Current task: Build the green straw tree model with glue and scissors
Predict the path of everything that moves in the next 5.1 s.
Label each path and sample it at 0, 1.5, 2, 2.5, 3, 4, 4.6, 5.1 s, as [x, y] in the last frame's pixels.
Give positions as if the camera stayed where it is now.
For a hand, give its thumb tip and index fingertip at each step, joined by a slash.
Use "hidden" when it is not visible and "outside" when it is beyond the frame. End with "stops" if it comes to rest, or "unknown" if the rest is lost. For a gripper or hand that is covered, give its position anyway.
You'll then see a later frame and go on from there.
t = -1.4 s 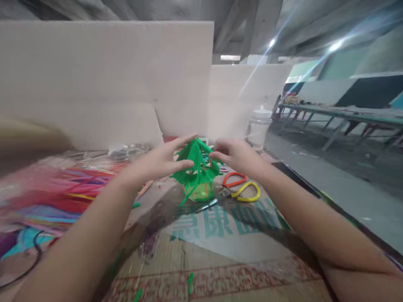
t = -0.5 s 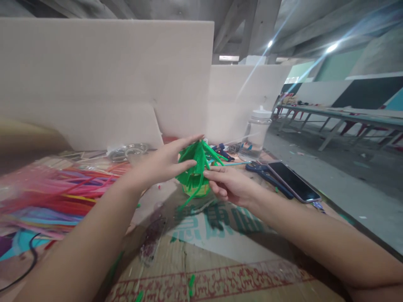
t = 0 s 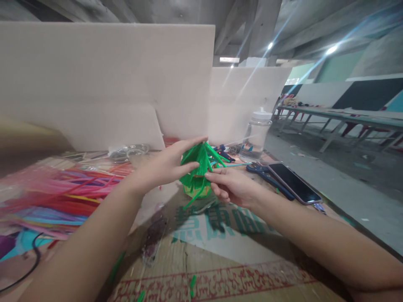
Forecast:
scissors with red and yellow handles: [220, 193] [220, 193] [220, 193] [220, 193] [220, 193] [228, 198] [246, 182] [246, 174]
left hand: [198, 164]/[208, 140] [218, 188]/[220, 193] [212, 183]/[211, 192] [156, 139]/[164, 134] [165, 149]/[171, 155] [177, 167]/[178, 179] [191, 180]/[188, 180] [193, 180]/[190, 174]
right hand: [203, 174]/[213, 183] [220, 188]/[227, 191] [217, 184]/[223, 191] [240, 172]/[235, 175] [238, 180]/[235, 183] [244, 199]/[223, 189] [250, 196]/[238, 181] [258, 192]/[248, 182]

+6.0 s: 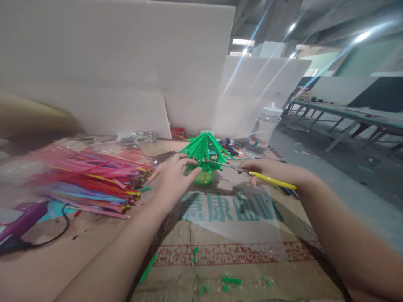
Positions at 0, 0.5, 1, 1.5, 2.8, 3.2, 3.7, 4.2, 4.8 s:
scissors with red and yellow handles: [242, 170] [236, 171] [238, 170] [237, 168] [251, 176] [236, 194] stops
green straw piece: hidden hidden hidden hidden [191, 170] [180, 177] stops
left hand: [199, 168]/[197, 165] [198, 168]/[198, 167] [197, 169]/[199, 168] [197, 169]/[199, 169] [197, 170]/[199, 171] [178, 161]/[179, 163] [178, 156]/[178, 159] [212, 145]/[205, 130] [201, 135]/[204, 134]
right hand: [248, 182]/[238, 176] [240, 182]/[235, 178] [241, 183]/[237, 179] [241, 181]/[237, 175] [257, 191]/[245, 180] [246, 199]/[229, 189] [231, 145]/[230, 143] [216, 149]/[211, 138] [215, 150]/[209, 138]

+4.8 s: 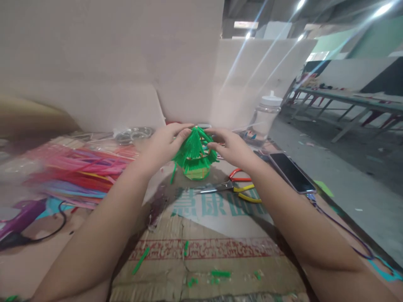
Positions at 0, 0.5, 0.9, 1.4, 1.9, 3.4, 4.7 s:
left hand: [191, 130]/[195, 128] [181, 131]/[181, 140] [187, 137]/[191, 132] [191, 140]/[195, 130] [185, 133]/[189, 131] [193, 141]/[192, 135] [191, 140]/[196, 130]
right hand: [208, 145]/[201, 133] [224, 133]/[213, 135] [207, 143]/[204, 144] [214, 130]/[213, 139] [235, 120]/[240, 135] [214, 145]/[212, 139] [217, 159]/[216, 157]

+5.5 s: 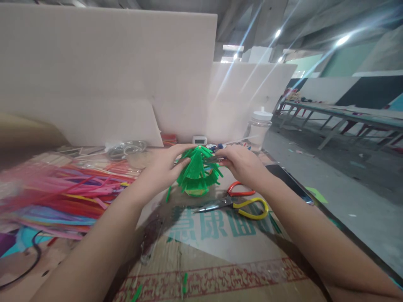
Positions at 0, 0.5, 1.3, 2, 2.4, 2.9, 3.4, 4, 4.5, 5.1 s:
left hand: [192, 159]/[200, 145] [193, 160]/[201, 148] [194, 159]/[199, 148] [198, 162]/[208, 151] [199, 163]/[210, 152] [199, 163]/[209, 152] [199, 161]/[208, 151] stops
right hand: [220, 160]/[214, 158] [218, 160]/[215, 158] [217, 162]/[213, 160] [221, 167]/[217, 167] [221, 167]/[218, 166] [219, 168]/[219, 167] [219, 167]/[219, 165] [216, 172]/[213, 172] stops

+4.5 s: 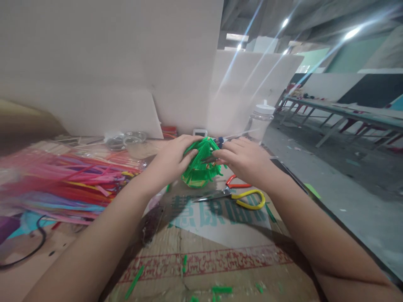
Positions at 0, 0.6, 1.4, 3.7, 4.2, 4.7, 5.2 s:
green straw piece: [135, 283] [135, 283] [135, 283] [132, 288] [208, 159] [206, 160] [205, 158]
left hand: [198, 151]/[206, 139] [198, 151]/[207, 140] [201, 164]/[199, 131] unknown
right hand: [217, 160]/[216, 159] [215, 160]/[214, 160] [222, 162]/[215, 153] [145, 264]/[142, 260] [209, 164]/[212, 170] [206, 164]/[207, 170] [204, 163]/[204, 168]

